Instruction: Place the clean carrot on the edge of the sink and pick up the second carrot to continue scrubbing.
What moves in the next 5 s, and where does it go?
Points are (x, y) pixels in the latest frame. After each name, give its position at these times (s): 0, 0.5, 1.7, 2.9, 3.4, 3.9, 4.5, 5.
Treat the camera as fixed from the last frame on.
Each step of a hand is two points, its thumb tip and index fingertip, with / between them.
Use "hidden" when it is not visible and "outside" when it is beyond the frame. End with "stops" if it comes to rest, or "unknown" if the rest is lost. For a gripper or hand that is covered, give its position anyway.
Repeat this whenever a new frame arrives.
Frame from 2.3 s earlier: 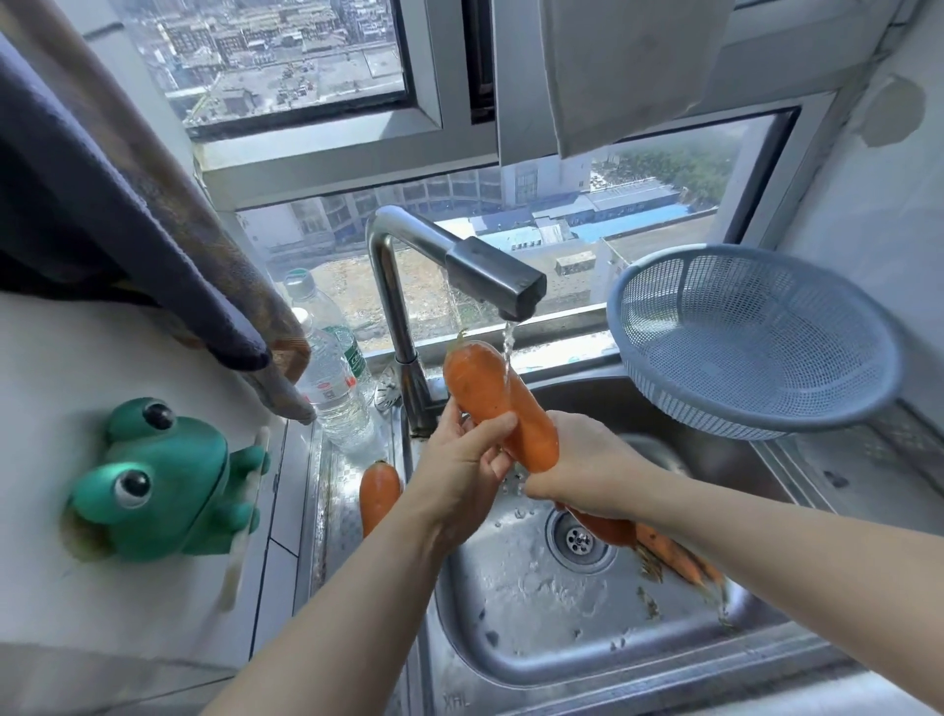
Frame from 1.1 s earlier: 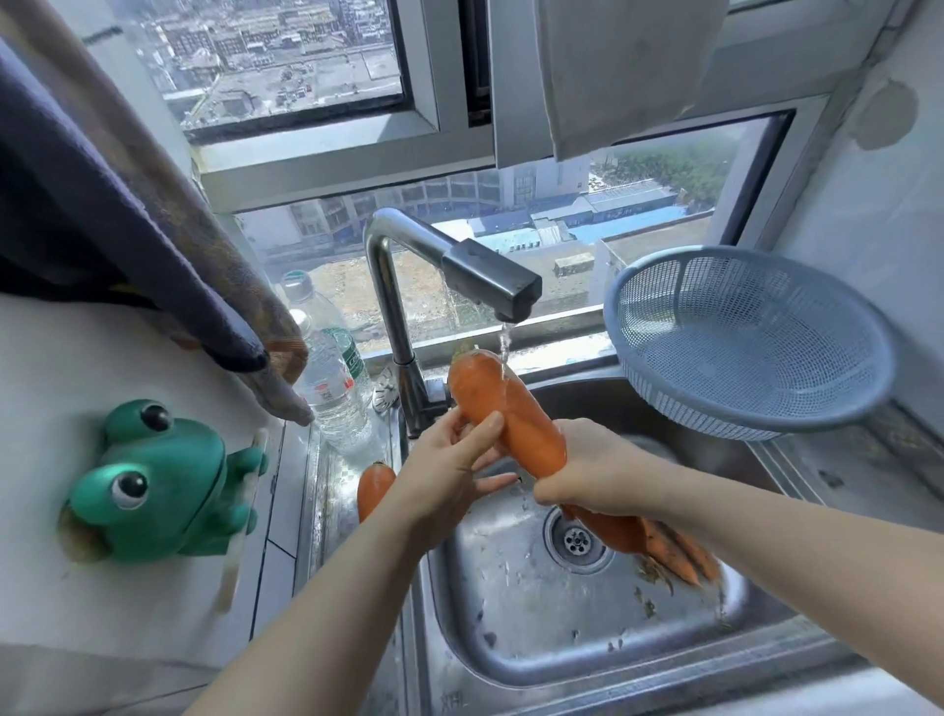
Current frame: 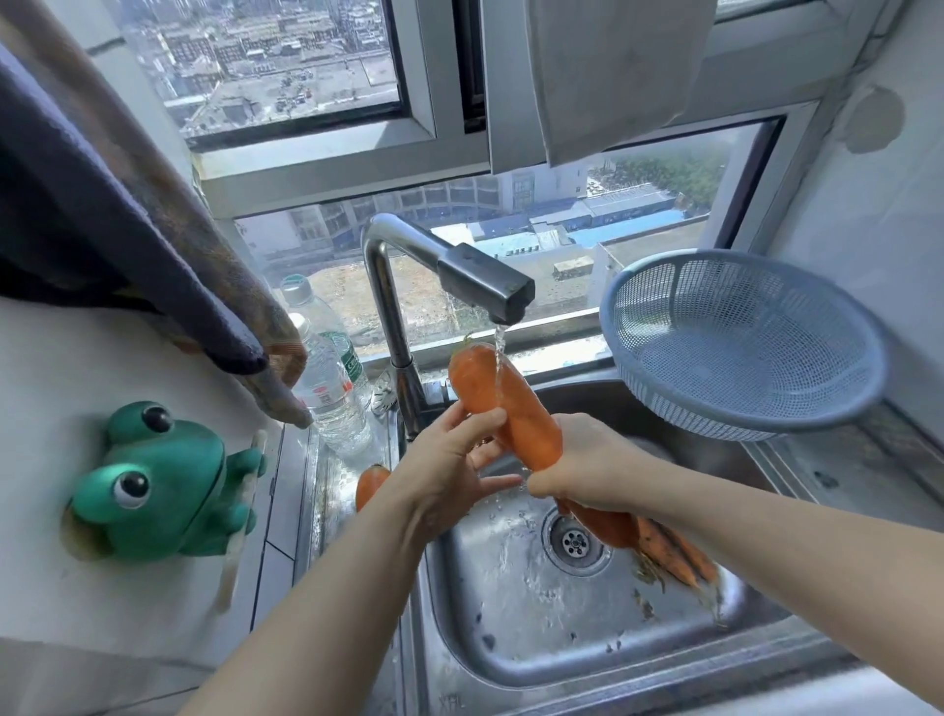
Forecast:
large thick carrot: (537, 441) (534, 443) (509, 452) (494, 426) (502, 431) (492, 418) (481, 414) (477, 401)
left hand: (516, 416)/(516, 398) (518, 407)/(514, 399) (470, 382)/(446, 363) (454, 366)/(408, 363) (478, 370)/(465, 383) (459, 360)/(450, 367) (444, 361)/(417, 370) (443, 344)/(416, 349)
right hand: (529, 485)/(536, 469) (530, 484)/(535, 466) (478, 418)/(485, 457) (506, 395)/(487, 430) (501, 395)/(486, 458) (506, 427)/(498, 444) (484, 415)/(469, 427) (490, 417)/(472, 419)

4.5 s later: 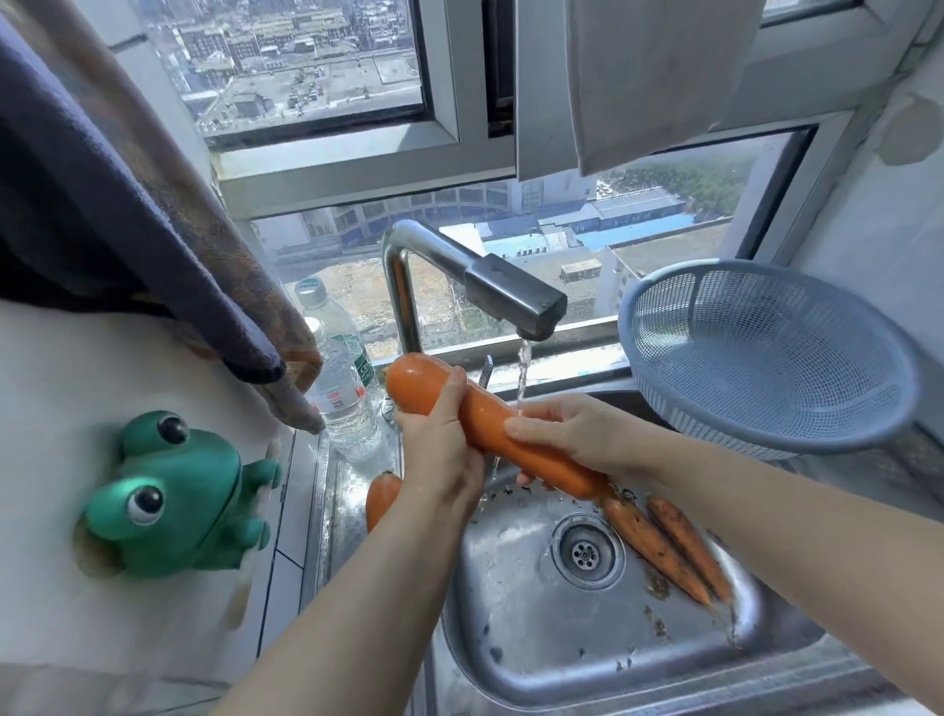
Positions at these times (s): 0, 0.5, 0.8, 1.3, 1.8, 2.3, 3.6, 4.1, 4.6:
large thick carrot: (499, 427) (495, 414) (496, 416) (495, 418) (498, 421) (473, 424) (480, 457) (464, 466) (511, 468)
left hand: (462, 371)/(432, 378) (462, 354)/(432, 357) (467, 354)/(428, 357) (464, 357)/(426, 354) (469, 360)/(427, 355) (434, 368)/(413, 382) (431, 424)/(429, 471) (399, 441)/(385, 487) (478, 470)/(502, 504)
right hand: (503, 429)/(488, 441) (510, 432)/(491, 432) (509, 435)/(492, 432) (521, 435)/(487, 426) (511, 397)/(503, 433) (505, 438)/(496, 448) (520, 457)/(511, 415) (525, 418)/(506, 416) (514, 413)/(520, 403)

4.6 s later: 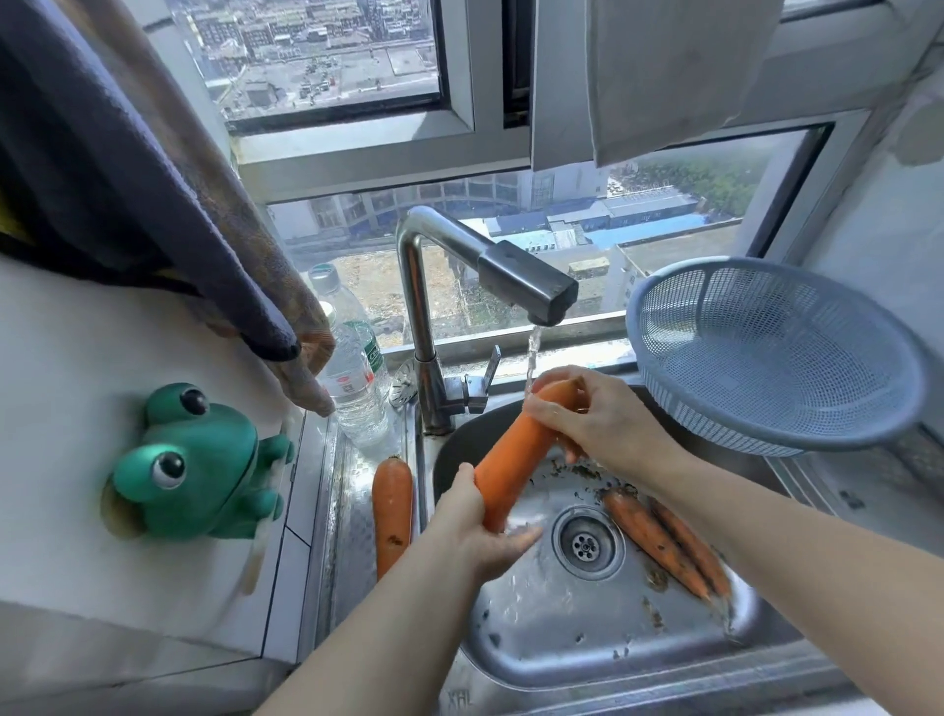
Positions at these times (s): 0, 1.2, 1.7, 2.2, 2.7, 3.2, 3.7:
large thick carrot: (516, 455) (531, 532) (526, 525) (540, 514) (530, 503) (511, 508) (546, 504)
left hand: (484, 456)/(505, 490) (555, 510)/(550, 505) (553, 504)/(546, 493) (575, 448)/(548, 459) (545, 445)/(546, 446) (552, 468)/(546, 457) (577, 425)/(558, 422)
right hand: (521, 399)/(527, 390) (510, 438)/(488, 431) (518, 435)/(489, 412) (517, 371)/(504, 401) (505, 439)/(493, 402) (518, 450)/(489, 410) (510, 377)/(506, 404)

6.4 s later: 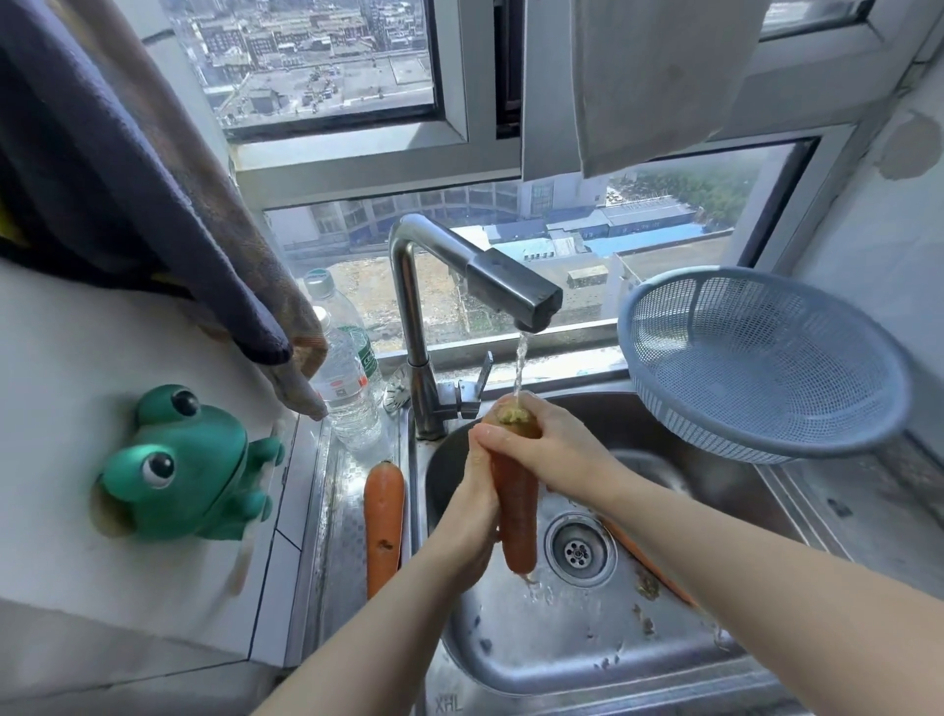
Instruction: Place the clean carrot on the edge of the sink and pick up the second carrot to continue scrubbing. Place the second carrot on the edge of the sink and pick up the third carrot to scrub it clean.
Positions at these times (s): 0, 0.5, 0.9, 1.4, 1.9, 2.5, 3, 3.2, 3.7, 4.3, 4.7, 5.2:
large thick carrot: (515, 487) (501, 485) (512, 481) (524, 470) (508, 472) (512, 468) (499, 478) (519, 483) (513, 534) (347, 533) (333, 548) (341, 548)
dirty tapered carrot with long root: (646, 561) (646, 561) (646, 561) (646, 561) (646, 561) (646, 561) (646, 561) (646, 561) (646, 561) (646, 561) (646, 561) (665, 511)
right hand: (469, 425)/(483, 414) (502, 418)/(482, 400) (511, 400)/(496, 411) (510, 430)/(510, 421) (491, 430)/(501, 429) (491, 414)/(489, 436) (508, 501)/(493, 470) (538, 543)/(525, 509) (518, 583)/(535, 577) (429, 564)/(428, 542) (513, 560)/(508, 548) (616, 491)/(648, 490)

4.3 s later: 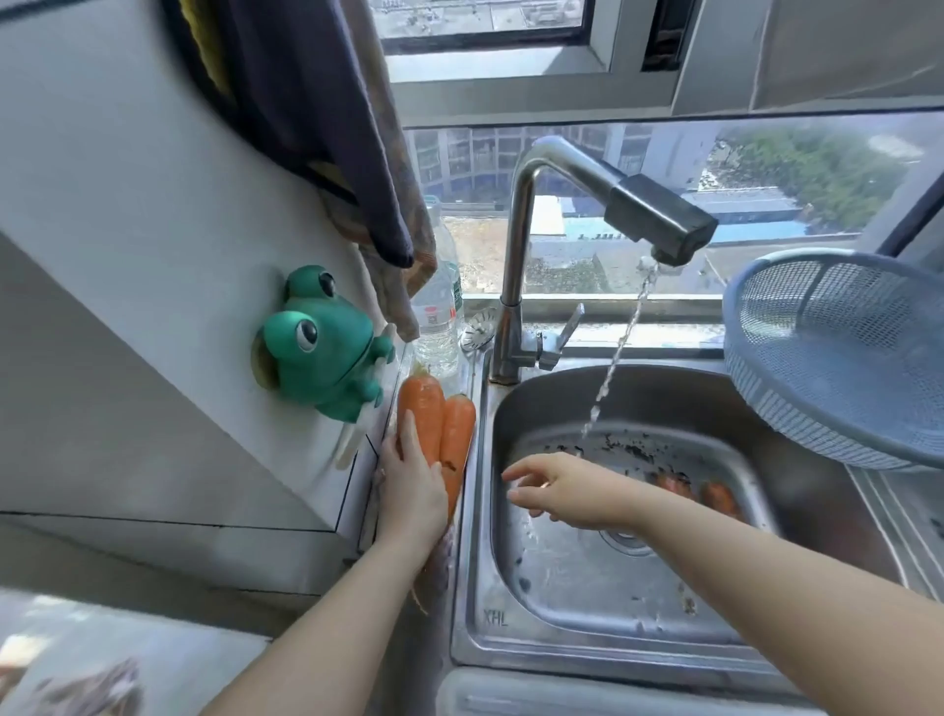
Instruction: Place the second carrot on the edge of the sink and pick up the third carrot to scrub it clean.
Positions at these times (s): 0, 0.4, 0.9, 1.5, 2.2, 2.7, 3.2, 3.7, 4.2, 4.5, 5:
dirty tapered carrot with long root: (674, 489) (674, 489) (715, 513) (684, 503) (649, 491) (644, 497) (631, 482) (636, 484) (631, 484) (637, 478) (640, 491)
left hand: (435, 456)/(403, 404) (476, 469)/(457, 415) (656, 518)/(647, 502) (614, 508)/(607, 506) (607, 422)/(605, 444) (586, 449)/(602, 461) (580, 438)/(598, 447) (596, 433)/(599, 435) (590, 429)/(589, 435) (592, 441)/(575, 419) (587, 454)/(589, 430)
right hand: (502, 488)/(498, 471) (579, 505)/(571, 495) (686, 467)/(717, 476) (656, 514)/(669, 513) (616, 504)/(621, 507) (616, 518)/(624, 518) (619, 510)/(624, 508) (629, 513)/(625, 505) (627, 510)/(629, 489) (635, 515)/(629, 501) (623, 529)/(626, 511)

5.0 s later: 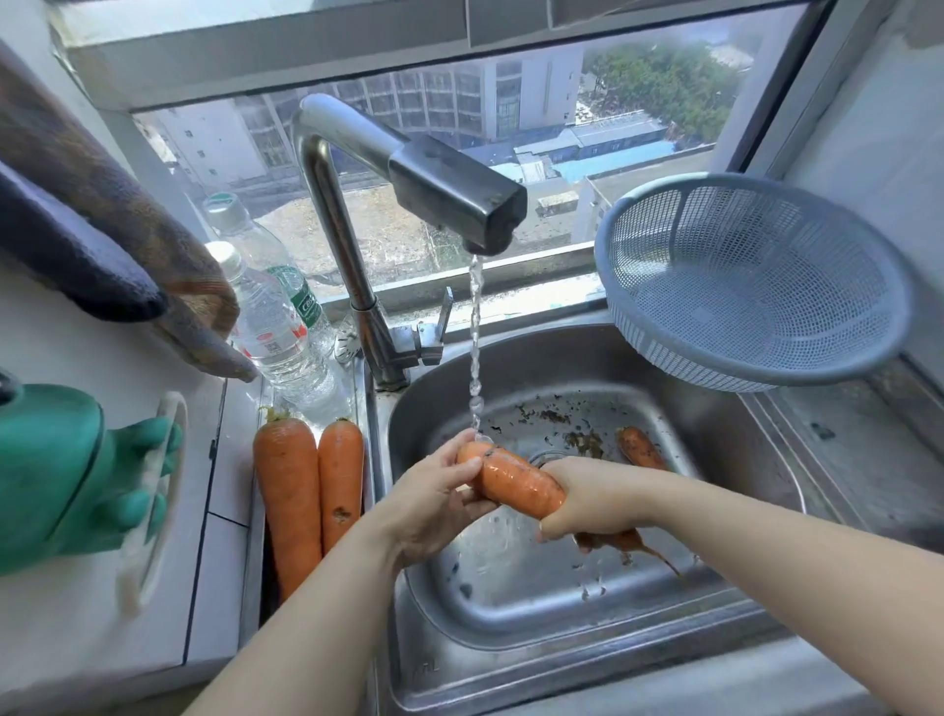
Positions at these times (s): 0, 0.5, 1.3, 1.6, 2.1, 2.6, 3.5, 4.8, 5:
dirty tapered carrot with long root: (541, 495) (534, 486) (535, 484) (533, 484) (534, 482) (523, 482) (527, 485) (515, 494) (534, 493)
left hand: (486, 457)/(487, 425) (482, 455)/(487, 434) (483, 459)/(489, 432) (482, 462)/(487, 435) (485, 464)/(491, 434) (484, 457)/(485, 442) (480, 426)/(499, 440) (494, 440)/(495, 451) (490, 425)/(500, 436)
right hand: (537, 531)/(539, 506) (535, 520)/(528, 497) (544, 512)/(532, 490) (544, 507)/(533, 487) (553, 502)/(543, 482) (550, 490)/(536, 464) (540, 498)/(536, 476) (554, 517)/(520, 461) (540, 527)/(538, 508)

